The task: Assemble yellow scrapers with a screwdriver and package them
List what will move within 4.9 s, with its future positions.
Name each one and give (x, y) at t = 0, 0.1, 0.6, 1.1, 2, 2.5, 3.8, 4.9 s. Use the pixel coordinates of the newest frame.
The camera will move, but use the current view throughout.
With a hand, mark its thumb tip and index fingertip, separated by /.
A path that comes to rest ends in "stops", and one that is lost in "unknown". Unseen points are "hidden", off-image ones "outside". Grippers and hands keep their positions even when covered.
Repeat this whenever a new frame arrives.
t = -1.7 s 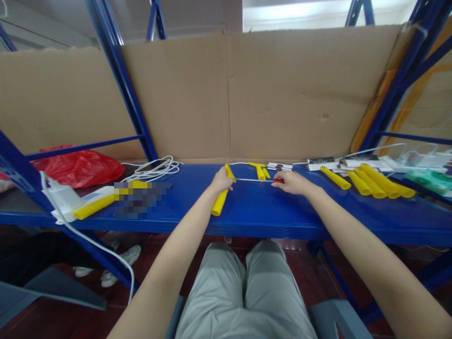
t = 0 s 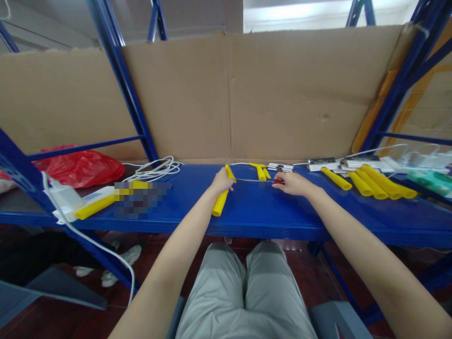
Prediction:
red-handled screwdriver: (268, 182) (268, 182) (269, 183) (272, 183) (276, 183) (277, 184) stops
right hand: (274, 184)/(275, 183) (274, 184)/(275, 184) (274, 185)/(275, 187) (278, 184)/(277, 186) (282, 183)/(281, 183) (281, 186)/(281, 184) (299, 175)/(294, 170) (294, 176)/(291, 179)

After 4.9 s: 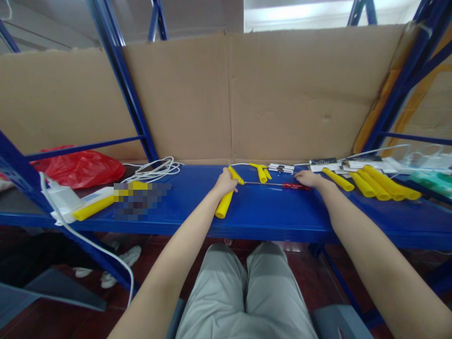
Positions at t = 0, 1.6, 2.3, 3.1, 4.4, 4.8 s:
left hand: (237, 180)/(233, 174) (237, 180)/(233, 174) (237, 180)/(233, 174) (240, 179)/(234, 173) (243, 178)/(240, 172) (246, 178)/(240, 172)
right hand: (295, 177)/(292, 179) (298, 177)/(299, 179) (299, 171)/(296, 172) (241, 172)/(242, 170) stops

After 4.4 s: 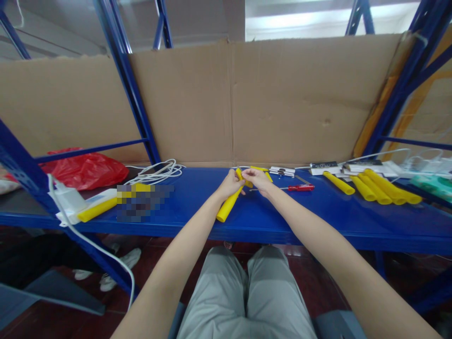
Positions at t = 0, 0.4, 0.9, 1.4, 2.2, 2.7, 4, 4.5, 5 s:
red-handled screwdriver: (284, 188) (284, 188) (284, 188) (284, 188) (284, 188) (282, 188) (278, 180) stops
right hand: (240, 174)/(242, 174) (240, 175)/(244, 176) (241, 175)/(246, 171) (241, 176)/(243, 168) (282, 175)/(279, 169) (287, 191)/(289, 190) (283, 182)/(284, 181) (280, 183)/(282, 184) (281, 184)/(282, 184)

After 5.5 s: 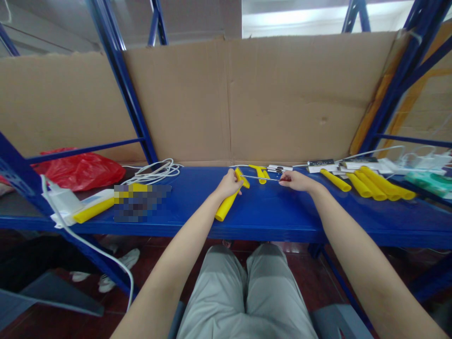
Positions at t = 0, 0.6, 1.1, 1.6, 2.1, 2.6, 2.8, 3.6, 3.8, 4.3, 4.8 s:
red-handled screwdriver: (274, 179) (274, 178) (267, 177) (267, 178) (266, 180) (265, 177) (266, 176) (264, 176) stops
left hand: (242, 182)/(240, 176) (241, 181)/(239, 177) (234, 180)/(232, 174) (233, 179)/(232, 174) (233, 180)/(232, 175) (232, 180)/(231, 175) (232, 179)/(231, 174) (230, 179)/(229, 174) stops

